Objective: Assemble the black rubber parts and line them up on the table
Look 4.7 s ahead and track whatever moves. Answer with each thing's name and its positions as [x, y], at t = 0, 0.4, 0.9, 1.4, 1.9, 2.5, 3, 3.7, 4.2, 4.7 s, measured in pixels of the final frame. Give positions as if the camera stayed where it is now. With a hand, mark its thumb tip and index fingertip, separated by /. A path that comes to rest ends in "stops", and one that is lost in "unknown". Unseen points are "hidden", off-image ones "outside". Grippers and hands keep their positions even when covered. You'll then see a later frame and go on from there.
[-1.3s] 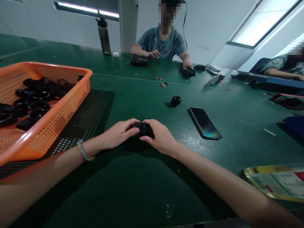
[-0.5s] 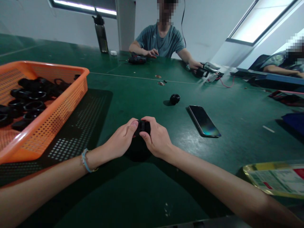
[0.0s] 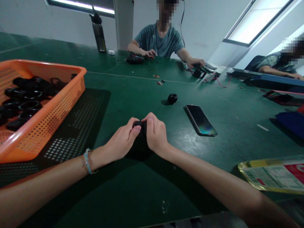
black round rubber assembly: [141, 129] [141, 127] [137, 129] [138, 130] [136, 126] [135, 128] stops
left hand: [140, 125]/[141, 128] [137, 119]/[140, 125] [130, 117]/[135, 128] [133, 121]/[136, 128] [133, 112]/[134, 127] [130, 116]/[136, 131] [130, 118]/[136, 129] [132, 120]/[136, 127] [133, 115]/[136, 131] [130, 117]/[135, 131]
right hand: [149, 117]/[143, 126] [149, 117]/[143, 120] [145, 119]/[140, 123] stops

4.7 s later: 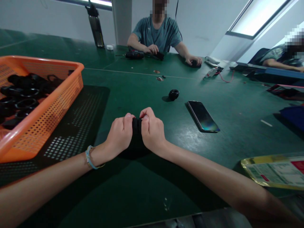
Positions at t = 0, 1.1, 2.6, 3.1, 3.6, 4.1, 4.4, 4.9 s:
left hand: [130, 114]/[135, 129] [133, 111]/[139, 123] [134, 113]/[138, 124] [133, 113]/[136, 128] [131, 113]/[138, 127] [133, 115]/[138, 124] [135, 110]/[136, 125] [132, 112]/[137, 127]

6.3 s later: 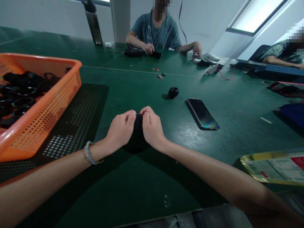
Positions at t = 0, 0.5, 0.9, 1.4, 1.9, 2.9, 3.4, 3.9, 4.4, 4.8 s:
black round rubber assembly: [139, 122] [137, 123] [138, 123] [140, 124] [138, 123] [138, 125] [141, 124] [140, 123] [137, 117] [136, 116]
left hand: [134, 112]/[137, 122] [133, 110]/[135, 125] [131, 111]/[135, 128] [133, 114]/[136, 122] [134, 113]/[135, 125] [132, 112]/[136, 128] [135, 114]/[135, 121] [138, 119]/[134, 122] [135, 109]/[134, 117] [132, 109]/[135, 113]
right hand: [146, 112]/[141, 117] [144, 114]/[139, 116] [145, 114]/[140, 118] [146, 115]/[142, 120] [138, 111]/[141, 119] [144, 114]/[139, 122] [145, 113]/[141, 122] [144, 114]/[140, 121] [139, 111]/[136, 112] [134, 116]/[133, 110]

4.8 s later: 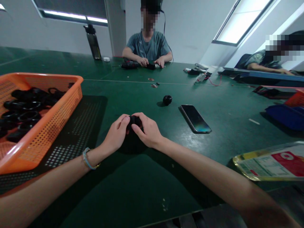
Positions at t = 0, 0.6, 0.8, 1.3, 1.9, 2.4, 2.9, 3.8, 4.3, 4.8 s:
black round rubber assembly: [134, 124] [134, 129] [133, 130] [137, 130] [136, 128] [144, 112] [181, 98] [171, 100] stops
left hand: [130, 117]/[133, 121] [129, 118]/[133, 134] [128, 119]/[132, 134] [132, 123]/[133, 128] [130, 120]/[131, 124] [131, 119]/[131, 118] [134, 121]/[134, 121] [138, 126]/[137, 125] [137, 131]/[138, 120] [56, 86]/[38, 92]
right hand: [132, 124]/[131, 118] [138, 122]/[134, 126] [138, 122]/[135, 127] [141, 121]/[139, 128] [137, 117]/[134, 125] [140, 116]/[143, 108] [176, 97]/[182, 92] [169, 103]/[170, 93] [168, 104]/[167, 92] [147, 120]/[137, 115]

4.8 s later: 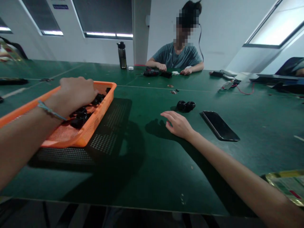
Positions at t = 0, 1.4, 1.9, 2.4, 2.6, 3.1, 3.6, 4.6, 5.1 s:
black rubber ring cap: hidden hidden [93, 95] [145, 125] [144, 126] [147, 123] [147, 123] [147, 128] [147, 129]
black threaded rubber fitting: hidden [89, 105] [110, 90] [157, 117] [155, 122] [155, 123] [154, 124] [154, 129] [154, 130]
right hand: [167, 122]/[158, 117] [89, 105]/[89, 103] [110, 95]/[108, 79] [157, 119]/[158, 112] [155, 125]/[155, 117] [155, 130]/[154, 120] [155, 130]/[153, 121] [156, 135]/[151, 123] [156, 135]/[150, 123]

